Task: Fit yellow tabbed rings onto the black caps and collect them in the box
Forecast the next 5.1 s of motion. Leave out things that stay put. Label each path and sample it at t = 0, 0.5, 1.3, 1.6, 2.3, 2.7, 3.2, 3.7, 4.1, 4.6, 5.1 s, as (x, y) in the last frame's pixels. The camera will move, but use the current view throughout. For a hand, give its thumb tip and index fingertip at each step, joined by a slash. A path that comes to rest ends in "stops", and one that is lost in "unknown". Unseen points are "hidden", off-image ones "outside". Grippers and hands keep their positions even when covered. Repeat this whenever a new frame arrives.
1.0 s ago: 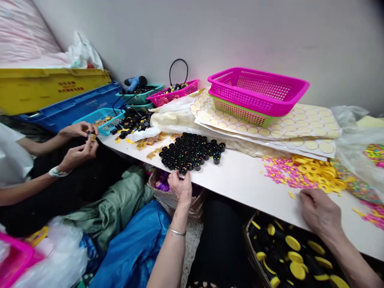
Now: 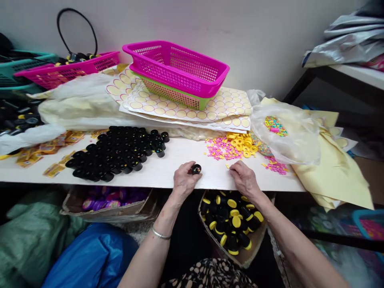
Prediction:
black cap: (196, 169) (194, 171) (192, 169) (195, 169) (198, 170) (198, 170) (196, 172) (195, 176) (195, 179) (195, 179) hidden
yellow tabbed ring: hidden hidden hidden hidden (215, 188) (201, 183) (197, 168) (202, 172) (202, 172) (202, 172) hidden
left hand: (199, 174)/(196, 164) (198, 174)/(200, 168) (199, 173)/(199, 166) (200, 173)/(196, 163) (208, 188)/(210, 187) (199, 182)/(196, 181) (194, 163)/(195, 164) (152, 170)/(169, 167) (128, 216)/(138, 213) (65, 214)/(94, 217) (10, 162)/(50, 169)
right hand: (231, 169)/(227, 172) (198, 167)/(196, 172) (198, 167)/(195, 167) (245, 155)/(243, 149) (222, 183)/(216, 188) (199, 191)/(197, 186) (198, 172)/(196, 173) (191, 166)/(178, 203) (134, 207)/(140, 238) (75, 204)/(102, 217) unknown

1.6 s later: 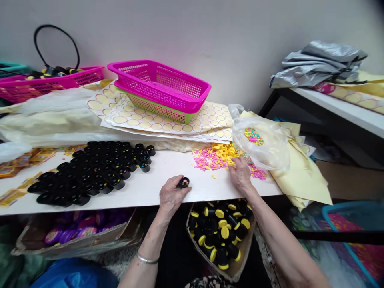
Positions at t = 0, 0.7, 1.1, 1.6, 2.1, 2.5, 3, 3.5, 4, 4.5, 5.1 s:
yellow tabbed ring: hidden (205, 201) (190, 198) (186, 181) (189, 185) stops
left hand: (189, 186)/(185, 176) (196, 201)/(199, 200) (187, 196)/(185, 195) (182, 177)/(184, 177) (138, 188)/(156, 183) (109, 243)/(122, 237) (28, 251)/(66, 250) outside/(13, 196) outside/(25, 176) (3, 147)/(57, 158) (62, 125)/(96, 139)
right hand: (231, 164)/(230, 159) (209, 195)/(204, 200) (188, 206)/(185, 200) (186, 186)/(185, 187) (178, 180)/(165, 222) (117, 231)/(123, 268) (43, 236)/(77, 249) unknown

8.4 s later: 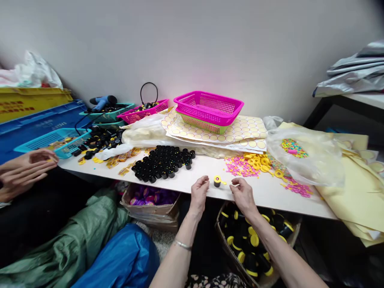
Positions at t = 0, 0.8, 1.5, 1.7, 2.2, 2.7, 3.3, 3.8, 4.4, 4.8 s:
yellow tabbed ring: (218, 179) (218, 180) (221, 180) (217, 179) (222, 185) (224, 189) (237, 227) hidden hidden hidden
left hand: (210, 181)/(209, 177) (218, 174)/(219, 182) (218, 173)/(220, 181) (219, 182)/(218, 175) (227, 191)/(227, 186) (230, 194)/(231, 193) (239, 231)/(241, 233) (237, 213)/(241, 207) (193, 162)/(186, 165) (217, 175)/(213, 171)
right hand: (228, 185)/(230, 184) (218, 175)/(218, 179) (222, 183)/(224, 182) (221, 184)/(221, 185) (224, 186)/(225, 183) (223, 193)/(219, 190) (231, 230)/(229, 222) (274, 215)/(281, 209) (281, 197)/(282, 200) (266, 170)/(263, 171)

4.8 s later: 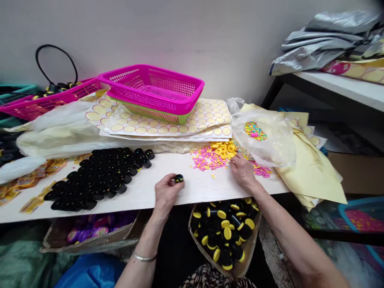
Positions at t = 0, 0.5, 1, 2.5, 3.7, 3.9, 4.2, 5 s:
black cap: (179, 178) (195, 181) (196, 182) (193, 183) (194, 182) (195, 181) (195, 182) (191, 183)
left hand: (182, 181)/(177, 176) (198, 187)/(198, 179) (200, 188)/(198, 178) (197, 188)/(200, 180) (200, 185)/(197, 179) (199, 185)/(197, 178) (198, 188)/(194, 174) (186, 189)/(192, 191)
right hand: (232, 162)/(230, 164) (214, 171)/(213, 174) (222, 174)/(222, 177) (199, 181)/(196, 186) (238, 168)/(236, 167) (243, 162)/(245, 159) (247, 158)/(246, 158) (194, 194)/(193, 186)

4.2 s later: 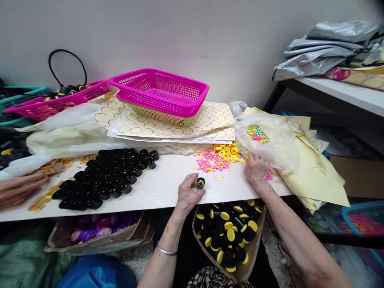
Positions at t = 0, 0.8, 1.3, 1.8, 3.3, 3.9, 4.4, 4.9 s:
black cap: (200, 182) (197, 183) (201, 184) (202, 186) (205, 251) hidden hidden hidden
yellow tabbed ring: hidden (202, 187) (202, 182) (203, 182) (210, 241) (212, 260) (222, 255) (228, 244)
left hand: (203, 189)/(199, 174) (193, 189)/(198, 191) (200, 177)/(203, 180) (199, 178)/(203, 183) (223, 259)/(216, 236) (217, 265)/(220, 252) (229, 262)/(227, 250) (231, 248)/(230, 241)
right hand: (251, 159)/(249, 159) (199, 193)/(199, 186) (202, 184)/(202, 184) (200, 183)/(197, 182) (222, 260)/(210, 227) (210, 278)/(200, 242) (225, 281)/(216, 244) (239, 231)/(239, 217)

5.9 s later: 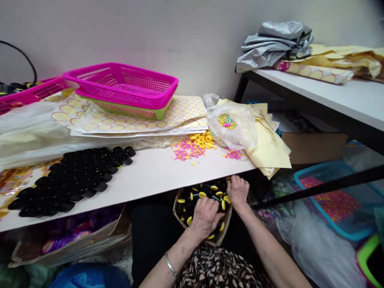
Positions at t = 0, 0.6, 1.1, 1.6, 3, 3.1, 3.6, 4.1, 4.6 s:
cardboard box of black and yellow caps: (203, 209) (209, 210) (214, 205) (219, 213) (212, 214) stops
left hand: (221, 215)/(219, 210) (203, 243)/(200, 250) (206, 237)/(202, 242) (214, 223)/(211, 211) (119, 198)/(115, 198) (103, 195)/(94, 198) (107, 184)/(101, 194) (170, 181)/(171, 175) (176, 178)/(174, 171)
right hand: (230, 181)/(230, 177) (234, 200)/(235, 195) (241, 205)/(241, 200) (233, 200)/(236, 191) (216, 206)/(215, 196) (212, 200)/(212, 194) (200, 164)/(196, 163) (199, 165)/(197, 168) (202, 163)/(200, 166)

